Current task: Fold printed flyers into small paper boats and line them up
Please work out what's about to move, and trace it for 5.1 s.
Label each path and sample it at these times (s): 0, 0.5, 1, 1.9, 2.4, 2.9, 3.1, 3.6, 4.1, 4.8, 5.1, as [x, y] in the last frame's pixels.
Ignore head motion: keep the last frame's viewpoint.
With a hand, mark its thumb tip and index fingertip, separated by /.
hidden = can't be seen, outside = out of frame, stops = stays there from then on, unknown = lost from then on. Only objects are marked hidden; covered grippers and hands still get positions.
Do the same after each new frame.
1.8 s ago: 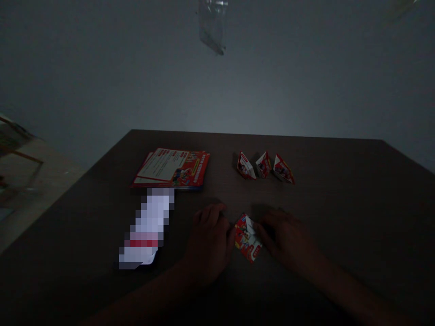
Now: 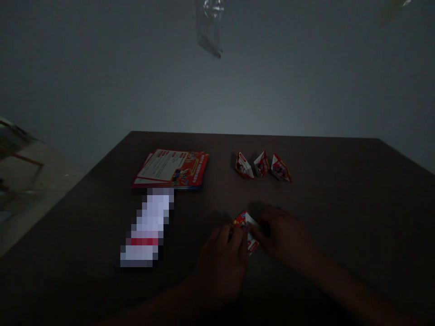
folded red and white flyer: [247, 232] [247, 231] [247, 232] [247, 232] [247, 232] [248, 232] [248, 231] [247, 230] [248, 230] [258, 235] [258, 238]
left hand: [244, 253]/[247, 235] [243, 252]/[244, 237] [242, 251]/[237, 245] [242, 251]/[238, 244] [243, 251]/[237, 245] [248, 253]/[238, 242] [248, 253]/[238, 242] [245, 250]/[239, 237] [248, 257]/[240, 231] [243, 246]/[250, 237] [245, 253]/[251, 250]
right hand: [252, 226]/[261, 231] [256, 226]/[263, 234] [258, 227]/[264, 233] [261, 228]/[266, 235] [266, 229]/[269, 235] [267, 229]/[270, 233] [265, 227]/[266, 231] [271, 236]/[259, 230] [266, 229]/[258, 225] [267, 228]/[258, 225] [266, 229]/[262, 224]

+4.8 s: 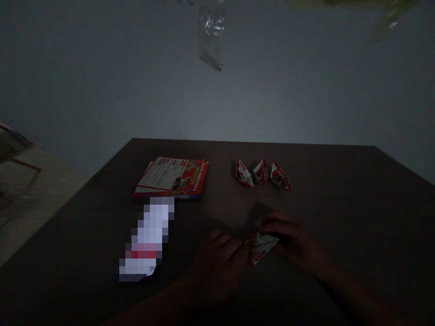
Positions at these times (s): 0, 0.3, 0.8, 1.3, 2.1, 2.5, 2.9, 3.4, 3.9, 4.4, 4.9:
folded red and white flyer: [260, 246] [260, 250] [262, 253] [258, 244] [250, 234] [249, 231] stops
left hand: [245, 258]/[252, 249] [247, 265]/[253, 263] [244, 254]/[256, 246] [247, 256]/[251, 251] [239, 246]/[244, 245] [237, 241]/[238, 244] [236, 234]/[235, 237] [236, 235]/[235, 238] [236, 235]/[241, 228] [245, 239]/[249, 225] [241, 238]/[248, 226]
right hand: [268, 239]/[259, 236] [267, 241]/[263, 236] [268, 238]/[256, 221] [273, 240]/[261, 231] [269, 248]/[257, 239] [269, 240]/[262, 241] [264, 235]/[261, 237] [262, 234]/[258, 233] [259, 235]/[254, 233] stops

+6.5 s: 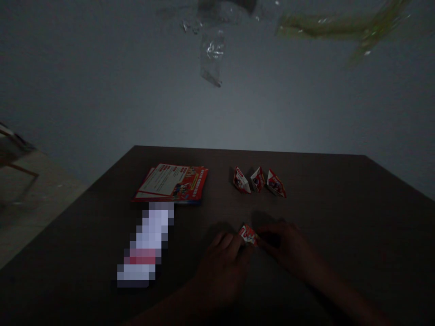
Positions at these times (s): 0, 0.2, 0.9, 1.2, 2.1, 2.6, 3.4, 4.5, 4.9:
folded red and white flyer: [247, 235] [247, 235] [248, 236] [248, 237] [247, 234] [248, 234] [249, 242] stops
left hand: [248, 264]/[256, 248] [246, 265]/[256, 248] [246, 266]/[255, 252] [245, 266]/[254, 251] [238, 244]/[249, 233] [241, 247]/[248, 228] [245, 246]/[252, 230] stops
right hand: [259, 240]/[253, 237] [260, 240]/[255, 236] [268, 242]/[261, 238] [270, 242]/[262, 239] [261, 245]/[256, 243] [256, 237]/[253, 235] [254, 240]/[247, 233] [255, 251]/[244, 246] [252, 251]/[243, 248]

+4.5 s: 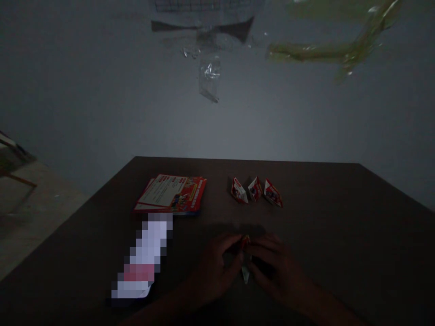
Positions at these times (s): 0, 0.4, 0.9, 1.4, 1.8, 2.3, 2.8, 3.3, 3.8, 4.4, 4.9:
left hand: [242, 256]/[246, 238] [244, 256]/[249, 241] [243, 256]/[246, 239] [240, 253]/[246, 237] [246, 268]/[250, 241] [247, 267]/[247, 258] [247, 264]/[244, 262] [244, 262]/[237, 271] [243, 254]/[238, 263] [246, 256]/[243, 272] [243, 248]/[239, 270]
right hand: [252, 264]/[242, 258] [250, 264]/[241, 261] [248, 284]/[239, 258] [249, 286]/[239, 256] [252, 282]/[240, 255] [257, 263]/[255, 237] [255, 255]/[252, 249] [252, 254]/[247, 251] stops

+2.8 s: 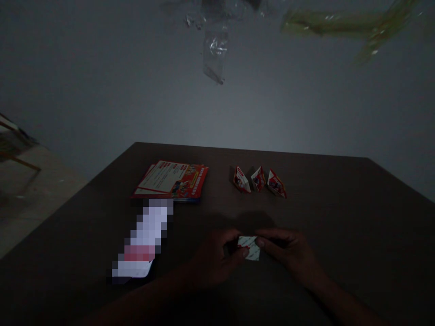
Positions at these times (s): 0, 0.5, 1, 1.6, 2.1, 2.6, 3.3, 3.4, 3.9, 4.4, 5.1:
folded red and white flyer: [249, 247] [247, 248] [244, 244] [247, 246] [247, 244] [251, 237] [251, 235] [252, 234] [251, 241] [249, 240] [250, 252]
left hand: [247, 251]/[245, 249] [244, 249]/[237, 257] [243, 241]/[238, 249] [247, 242]/[243, 258] [244, 235]/[239, 256] [243, 238]/[239, 251] [242, 238]/[242, 243] [246, 243]/[247, 245] [242, 238]/[235, 257] [248, 246]/[240, 260] [248, 247]/[243, 260]
right hand: [257, 242]/[253, 237] [253, 241]/[248, 238] [252, 237]/[251, 242] [252, 240]/[249, 242] [253, 239]/[249, 241] [258, 233]/[254, 234] [257, 236]/[255, 238] [257, 235]/[256, 236] [251, 247]/[248, 244] [252, 257]/[242, 234] [253, 258]/[241, 257]

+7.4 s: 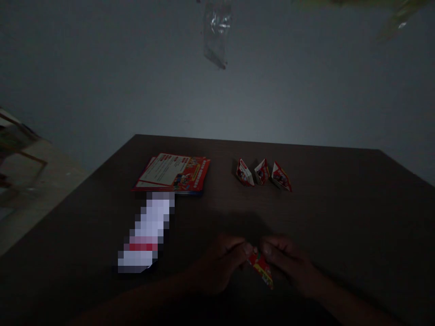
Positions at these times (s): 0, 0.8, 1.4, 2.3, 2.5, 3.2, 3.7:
folded red and white flyer: [260, 266] [252, 243] [252, 243] [257, 243] [257, 245] [257, 275] [255, 265]
left hand: [250, 245]/[243, 270] [244, 232]/[242, 258] [242, 225]/[243, 236] [252, 241]/[252, 226] [251, 237]/[255, 248] [254, 251]/[253, 265] [250, 239]/[251, 253]
right hand: [262, 247]/[267, 272] [260, 250]/[267, 274] [255, 260]/[257, 276] [264, 238]/[267, 258] [262, 239]/[261, 254] [256, 255]/[259, 272] [261, 243]/[263, 259]

